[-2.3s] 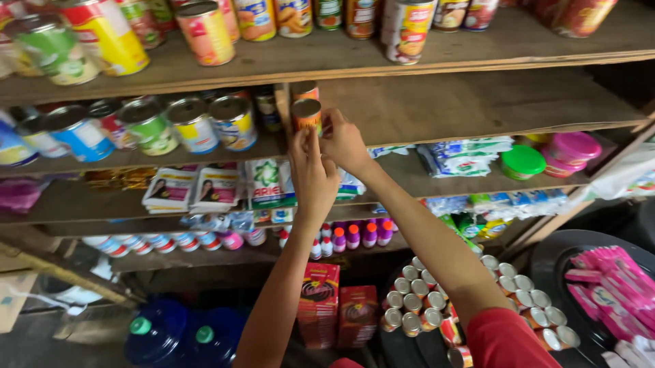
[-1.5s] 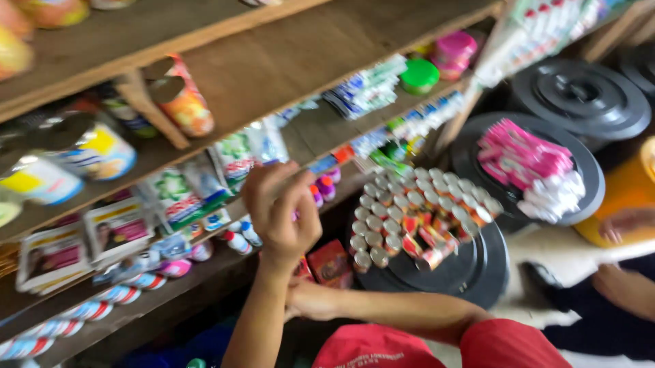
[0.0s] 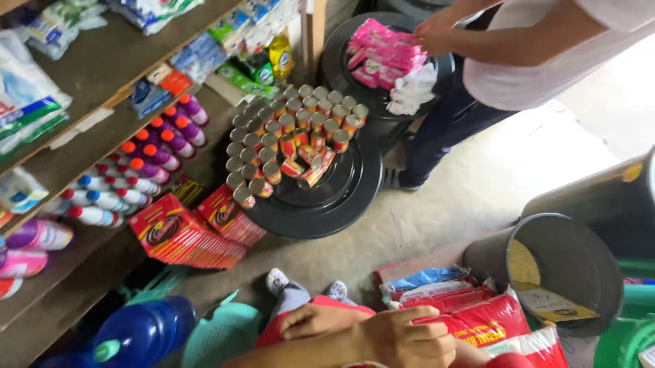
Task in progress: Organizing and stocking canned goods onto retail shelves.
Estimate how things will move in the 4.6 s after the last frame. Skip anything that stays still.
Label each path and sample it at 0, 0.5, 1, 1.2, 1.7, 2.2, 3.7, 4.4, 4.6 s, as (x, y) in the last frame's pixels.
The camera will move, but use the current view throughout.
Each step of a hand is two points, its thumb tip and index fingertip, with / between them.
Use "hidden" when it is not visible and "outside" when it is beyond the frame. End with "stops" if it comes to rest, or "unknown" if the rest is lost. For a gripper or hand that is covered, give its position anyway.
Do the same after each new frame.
orange Lucky 7 can: (308, 155) (308, 155) (308, 155) (308, 155) (308, 155) (308, 155) (310, 171) (310, 182) (303, 170)
right hand: (291, 335)/(291, 340) (326, 336)/(332, 343) (293, 289)/(297, 294) (282, 270)/(285, 276) (284, 246)/(287, 253) (311, 230)/(316, 238) (302, 168)/(313, 166) (309, 180)/(308, 177) (309, 168)/(305, 160)

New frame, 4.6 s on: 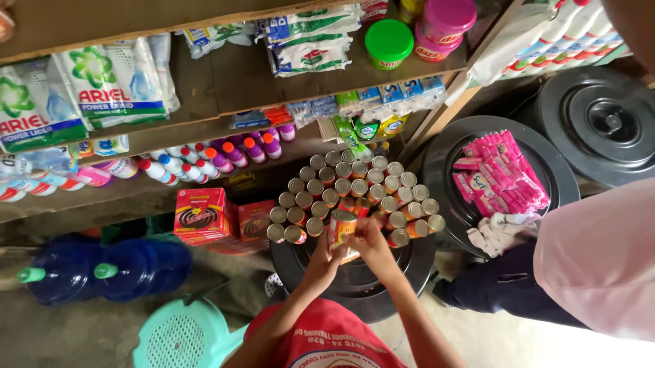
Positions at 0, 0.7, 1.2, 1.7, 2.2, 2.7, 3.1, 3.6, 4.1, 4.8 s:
orange Lucky 7 can: (343, 229) (279, 181) (80, 55) outside outside outside hidden hidden hidden hidden
left hand: (344, 248)/(334, 223) (271, 184)/(288, 167) (148, 95)/(129, 65) (120, 42)/(88, 7) (171, 57)/outside (153, 58)/(141, 2) (153, 59)/(142, 8) (163, 64)/(151, 13) (182, 82)/(146, 27) (291, 203)/(291, 197)
right hand: (348, 237)/(350, 224) (288, 199)/(291, 177) (136, 91)/(154, 55) outside outside outside outside outside (171, 8)/outside (382, 180)/(385, 180)

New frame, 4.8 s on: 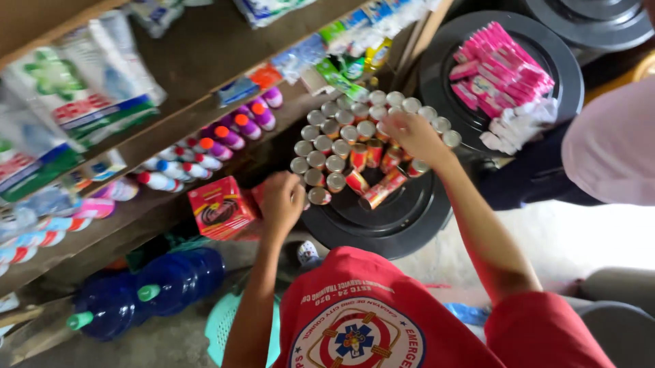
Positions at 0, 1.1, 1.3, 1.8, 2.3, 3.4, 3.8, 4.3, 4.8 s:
orange Lucky 7 can: (375, 196) (373, 196) (383, 202) (386, 201) (384, 200) (243, 161) outside outside outside
left hand: (301, 185)/(298, 179) (372, 203)/(357, 200) (377, 204)/(367, 201) (377, 189)/(375, 192) (378, 208)/(381, 189) (259, 177)/(259, 162) (156, 144)/(112, 117) (134, 99)/(53, 51) (127, 79)/(35, 28)
right hand: (383, 128)/(385, 127) (426, 242)/(426, 240) (416, 225)/(417, 218) (386, 208)/(382, 205) (380, 214)/(382, 198) (262, 175)/(258, 150) (106, 107)/(93, 53) (31, 32)/outside outside

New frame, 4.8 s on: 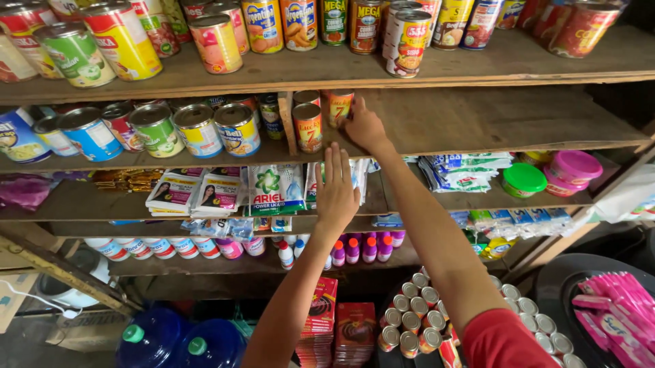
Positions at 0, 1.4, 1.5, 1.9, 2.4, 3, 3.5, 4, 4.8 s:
orange Lucky 7 can: outside outside outside outside outside outside outside outside (462, 353)
left hand: (356, 188)/(341, 151) (358, 196)/(345, 152) (358, 198)/(345, 154) (364, 240)/(359, 206) (381, 325)/(376, 301) outside outside outside outside/(447, 337)
right hand: (339, 119)/(355, 99) (338, 107)/(348, 102) (343, 113)/(353, 102) (383, 174)/(384, 143) (495, 289)/(495, 266) outside (479, 366)/outside outside (459, 355)/(453, 338)

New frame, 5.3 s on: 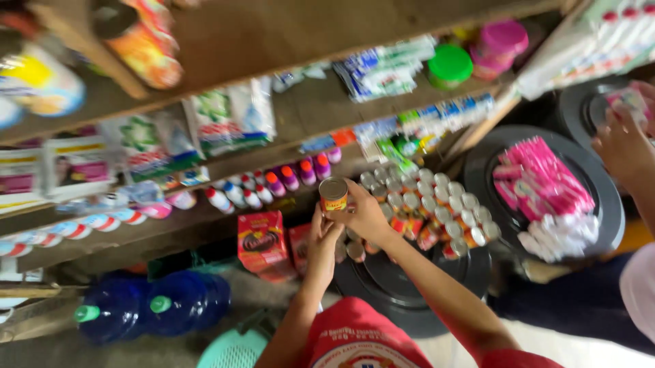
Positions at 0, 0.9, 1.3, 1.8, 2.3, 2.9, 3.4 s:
orange Lucky 7 can: (334, 195) (203, 45) (195, 21) (192, 7) (189, 8) outside outside
left hand: (341, 224)/(325, 199) (276, 125)/(238, 87) (262, 115)/(235, 71) (264, 122)/(238, 72) (265, 124)/(239, 74) (256, 131)/(229, 87) (253, 137)/(226, 95)
right hand: (329, 216)/(338, 180) (214, 70)/(234, 38) (202, 46)/(226, 24) (196, 24)/(218, 2) (197, 25)/(224, 13) (269, 81)/(276, 55) (354, 173)/(352, 139)

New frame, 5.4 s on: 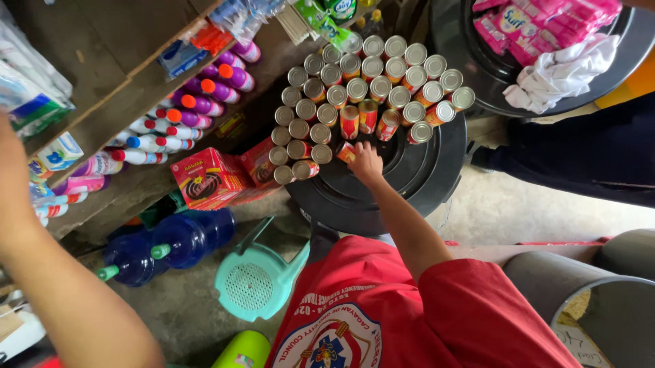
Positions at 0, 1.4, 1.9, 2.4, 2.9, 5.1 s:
orange Lucky 7 can: (349, 154) outside outside outside outside hidden
left hand: (6, 119)/(12, 120) outside outside outside outside unknown
right hand: (350, 164)/(357, 148) outside outside outside outside (411, 150)/(431, 132)

